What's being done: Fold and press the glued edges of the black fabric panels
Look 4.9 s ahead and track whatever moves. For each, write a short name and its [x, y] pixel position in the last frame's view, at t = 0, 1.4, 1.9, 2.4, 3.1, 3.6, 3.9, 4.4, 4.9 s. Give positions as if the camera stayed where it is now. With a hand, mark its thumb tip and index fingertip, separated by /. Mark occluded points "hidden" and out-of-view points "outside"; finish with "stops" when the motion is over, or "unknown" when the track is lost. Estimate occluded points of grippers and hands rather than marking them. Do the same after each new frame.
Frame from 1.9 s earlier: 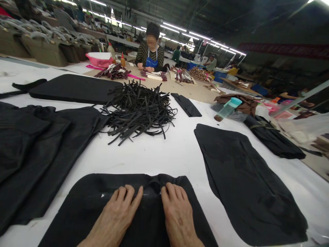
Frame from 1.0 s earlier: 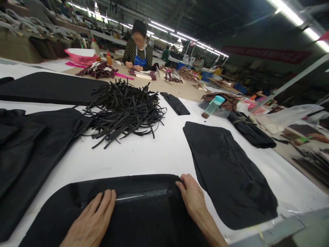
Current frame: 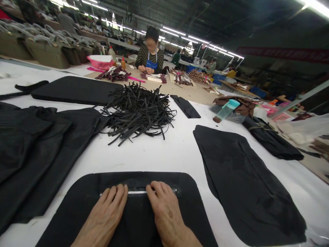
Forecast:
black fabric panel with a pocket slit: [136, 217] [134, 221] [142, 220] [137, 217] [141, 216] [139, 212] [140, 217] [137, 219] [137, 222]
left hand: [112, 203]/[126, 189] [75, 199]/[90, 188] [90, 186]/[90, 189] [103, 197]/[120, 188] [125, 198]/[142, 189] [125, 197]/[142, 189] [120, 199]/[139, 189] [92, 198]/[113, 187] [76, 191]/[95, 180]
right hand: [155, 198]/[147, 187] [174, 193]/[162, 180] [200, 191]/[198, 183] [186, 191]/[178, 184] [151, 201]/[145, 186] [181, 205]/[174, 193] [189, 204]/[179, 193] [192, 205]/[179, 193] [191, 192]/[183, 186]

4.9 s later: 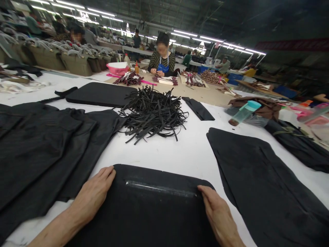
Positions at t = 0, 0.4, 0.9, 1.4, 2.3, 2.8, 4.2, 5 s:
left hand: [102, 180]/[116, 173] [125, 208]/[145, 198] [147, 222]/[165, 214] unknown
right hand: [206, 195]/[197, 188] [189, 186]/[183, 181] [172, 177]/[172, 179] [174, 173]/[174, 177] [208, 188]/[202, 178] [210, 185]/[210, 191] [190, 205]/[182, 208] [159, 203]/[152, 204]

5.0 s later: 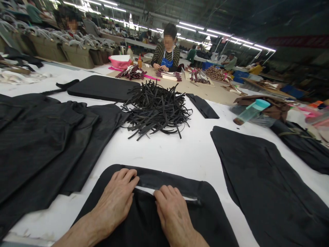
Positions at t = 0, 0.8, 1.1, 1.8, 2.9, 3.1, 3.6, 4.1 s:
black fabric panel with a pocket slit: [153, 218] [156, 217] [156, 215] [157, 216] [159, 208] [159, 209] [157, 217] [154, 215]
left hand: [128, 192]/[140, 181] [146, 192]/[151, 198] [145, 197]/[152, 198] [150, 206]/[158, 196] [152, 205]/[173, 195] [151, 205]/[173, 195] [144, 210]/[157, 196] [145, 203]/[152, 193]
right hand: [161, 200]/[155, 202] [160, 196]/[157, 199] [162, 196]/[159, 199] [166, 207]/[161, 200] [211, 211]/[201, 204] [209, 214]/[198, 200] [215, 216]/[198, 202] [163, 201]/[154, 196]

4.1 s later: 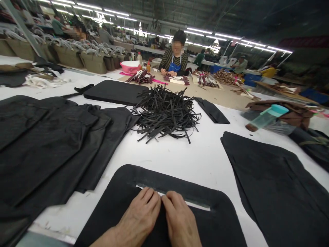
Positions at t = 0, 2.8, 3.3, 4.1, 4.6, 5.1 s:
black fabric panel with a pocket slit: [164, 221] [122, 171] [122, 171] [162, 219] stops

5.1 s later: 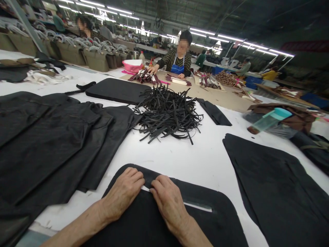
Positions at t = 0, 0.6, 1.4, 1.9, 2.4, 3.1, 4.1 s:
left hand: [142, 183]/[143, 188] [140, 181]/[144, 183] [142, 179]/[143, 184] [142, 178]/[142, 183] [145, 191]/[153, 189] [129, 187]/[140, 183] [148, 198]/[160, 189]
right hand: [154, 190]/[152, 192] [166, 190]/[164, 195] [169, 188]/[165, 193] [169, 186]/[166, 190] [170, 185]/[167, 188] [170, 186]/[167, 190] [189, 196]/[188, 202]

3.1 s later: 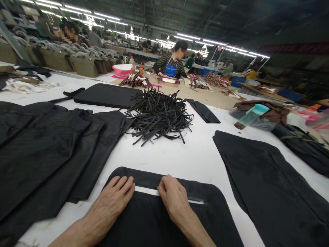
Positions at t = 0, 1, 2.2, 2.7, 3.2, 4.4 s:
black fabric panel with a pocket slit: [156, 219] [159, 219] [159, 218] [160, 214] stops
left hand: [123, 192]/[134, 186] [143, 201]/[154, 191] [157, 204]/[169, 192] [164, 202]/[176, 191] [172, 204]/[179, 193] [180, 198]/[197, 194]
right hand: [164, 186]/[161, 190] [182, 194]/[182, 199] [184, 188]/[182, 193] [196, 194]/[194, 196] [200, 191]/[196, 195] [204, 196]/[203, 197]

